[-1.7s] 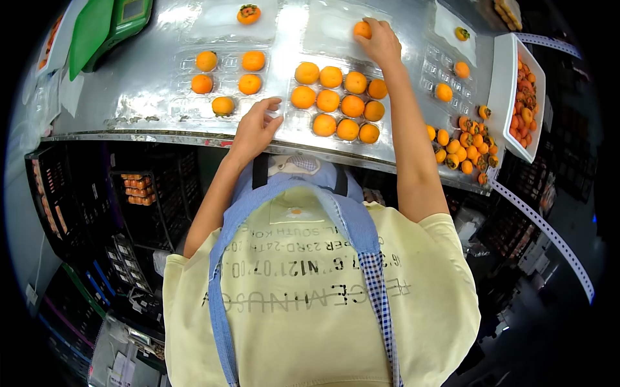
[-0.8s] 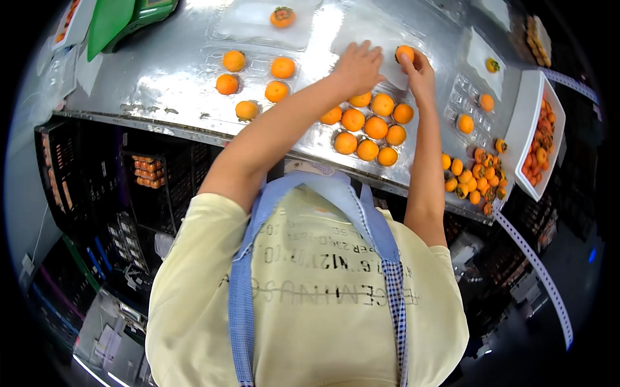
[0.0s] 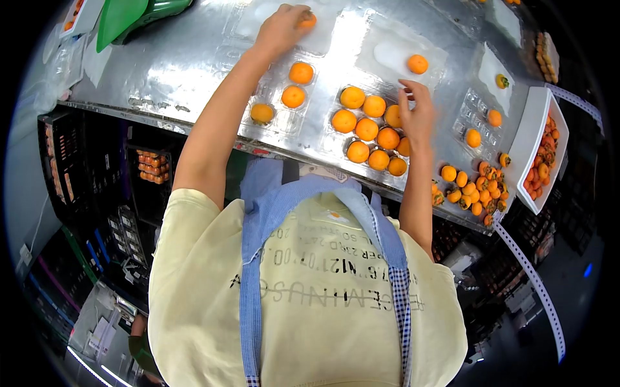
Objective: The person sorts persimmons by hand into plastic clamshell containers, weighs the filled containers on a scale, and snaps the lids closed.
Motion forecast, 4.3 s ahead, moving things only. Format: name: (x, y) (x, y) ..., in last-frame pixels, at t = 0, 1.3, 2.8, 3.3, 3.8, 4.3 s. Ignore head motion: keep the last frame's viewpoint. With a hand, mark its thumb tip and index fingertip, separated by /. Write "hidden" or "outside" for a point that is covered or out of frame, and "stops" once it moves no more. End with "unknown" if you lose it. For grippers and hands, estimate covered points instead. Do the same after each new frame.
large orange persimmon: (306, 20) (282, 9) (288, 8) (284, 6) (298, 31) (351, 123)
small oval orange persimmon: (294, 97) hidden hidden (297, 30) (301, 26) (304, 23)
left hand: (310, 27)/(308, 8) outside/(285, 11) outside/(288, 14) outside/(286, 11) (272, 28)/(294, 14) (337, 116)/(351, 106)
right hand: (402, 92)/(403, 82) (282, 114)/(276, 99) (292, 103)/(285, 96) (289, 36)/(297, 19) (310, 51)/(321, 24) (342, 147)/(358, 111)

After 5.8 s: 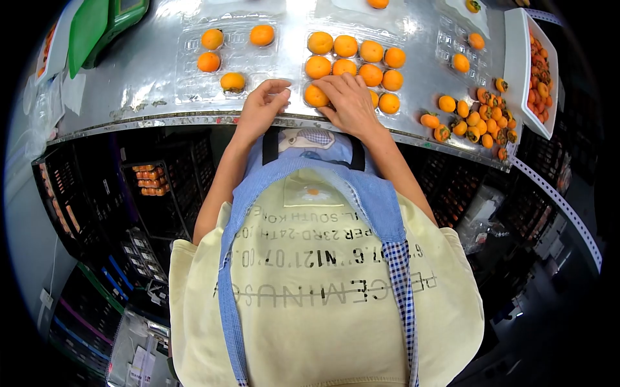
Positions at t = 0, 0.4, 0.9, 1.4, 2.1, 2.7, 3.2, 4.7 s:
round orange persimmon: (378, 2) (378, 2) (378, 2) (378, 2) outside (422, 65) stops
clear plastic clamshell of persimmons: (356, 74) (356, 74) (356, 74) (356, 74) (352, 77) (358, 72) (354, 74) (132, 101)
left hand: (289, 94)/(290, 86) (294, 98)/(296, 91) (299, 57)/(297, 45) (316, 22)/(313, 10) outside (318, 14)/(315, 8) (303, 72)/(313, 57) (90, 157)/(98, 141)
right hand: (325, 108)/(318, 83) (326, 102)/(318, 79) (423, 70)/(424, 61) (406, 71)/(408, 61) (370, 4)/outside (419, 65)/(428, 54) (411, 87)/(406, 89) (154, 100)/(166, 87)

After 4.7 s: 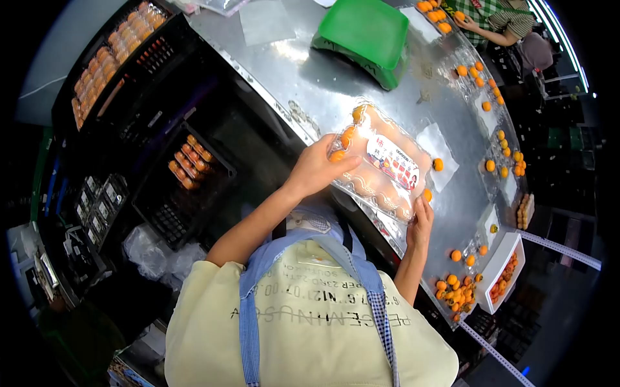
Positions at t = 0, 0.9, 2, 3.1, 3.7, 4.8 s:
clear plastic clamshell of persimmons: (384, 163) (372, 36) (371, 25) (369, 21) (369, 21) (370, 28)
left hand: (358, 160)/(346, 146) outside/(332, 5) (362, 0)/(360, 2) outside outside (370, 0)/outside
right hand: (418, 199)/(411, 191) (389, 64)/(387, 70) (374, 34)/(374, 49) (353, 30)/(374, 24) (344, 27)/(366, 13) (377, 50)/(386, 64)

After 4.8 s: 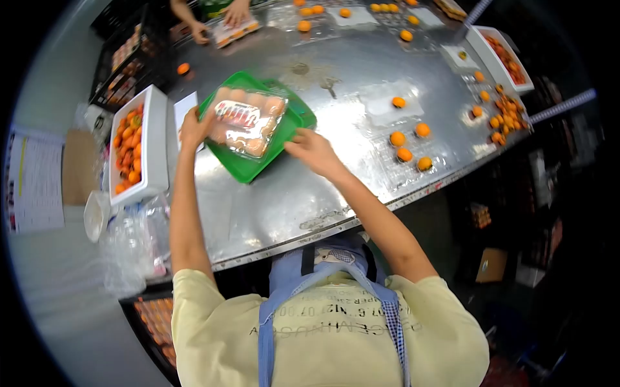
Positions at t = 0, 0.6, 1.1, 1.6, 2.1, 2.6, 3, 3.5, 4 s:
clear plastic clamshell of persimmons: (244, 121) (242, 117) (326, 177) (343, 185) (339, 176) stops
clear plastic clamshell of persimmons: hidden hidden hidden hidden hidden hidden (536, 120) (508, 114) (512, 115)
left hand: (213, 112)/(197, 108) (215, 105)/(215, 112) (289, 177)/(281, 172) (304, 188)/(300, 194) (385, 127)/(377, 117) (530, 142)/(535, 136) (523, 139)/(525, 132) stops
right hand: (286, 145)/(298, 133) (258, 136)/(268, 136) (357, 198)/(360, 185) (373, 192)/(373, 188) (463, 168)/(456, 160) (518, 213)/(516, 212) (535, 152)/(535, 150) (505, 121)/(504, 125) (508, 117)/(506, 118)

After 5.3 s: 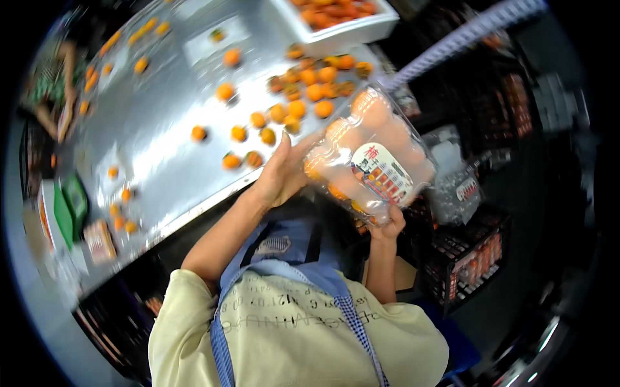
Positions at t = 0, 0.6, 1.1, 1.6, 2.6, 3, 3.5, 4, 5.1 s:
clear plastic clamshell of persimmons: (369, 157) (127, 241) (138, 188) (124, 176) (130, 177) (132, 177) (128, 176) (134, 172) (153, 159)
left hand: (283, 129)/(332, 134) (126, 255)/(131, 238) (132, 204)/(139, 193) (132, 186)/(138, 177) (137, 186)/(142, 177) (144, 190)/(144, 181) (134, 190)/(116, 176) (131, 176)/(129, 162) (125, 172)/(128, 162)
right hand: (392, 209)/(387, 181) (160, 218)/(163, 210) (168, 161)/(180, 160) (136, 204)/(123, 182) (139, 196)/(127, 183) (133, 197)/(124, 182) (164, 177)/(145, 156) (162, 160)/(149, 150) (181, 148)/(180, 149)

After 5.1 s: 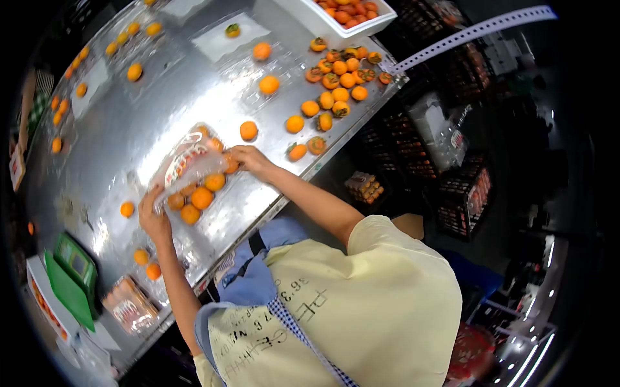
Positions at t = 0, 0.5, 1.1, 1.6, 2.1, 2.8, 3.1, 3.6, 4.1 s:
round orange persimmon: (249, 131) (249, 131) (249, 131) (249, 131) (249, 131) (231, 120) (183, 122) stops
clear plastic clamshell of persimmons: (195, 173) (196, 176) (197, 182) (210, 188) stops
left hand: (157, 200)/(158, 187) (160, 200)/(160, 189) (130, 179)/(132, 186) (134, 139)/(138, 160) (153, 149)/(144, 139) (172, 155)/(163, 145) (171, 157)/(164, 148) (149, 226)/(143, 220) (144, 326)/(139, 327)
right hand: (229, 152)/(223, 155) (225, 152)/(226, 152) (223, 147)/(230, 151) (208, 147)/(207, 138) (179, 146)/(173, 136) (226, 130)/(226, 110) (181, 131)/(175, 115) (198, 137)/(194, 125) (167, 230)/(160, 226)

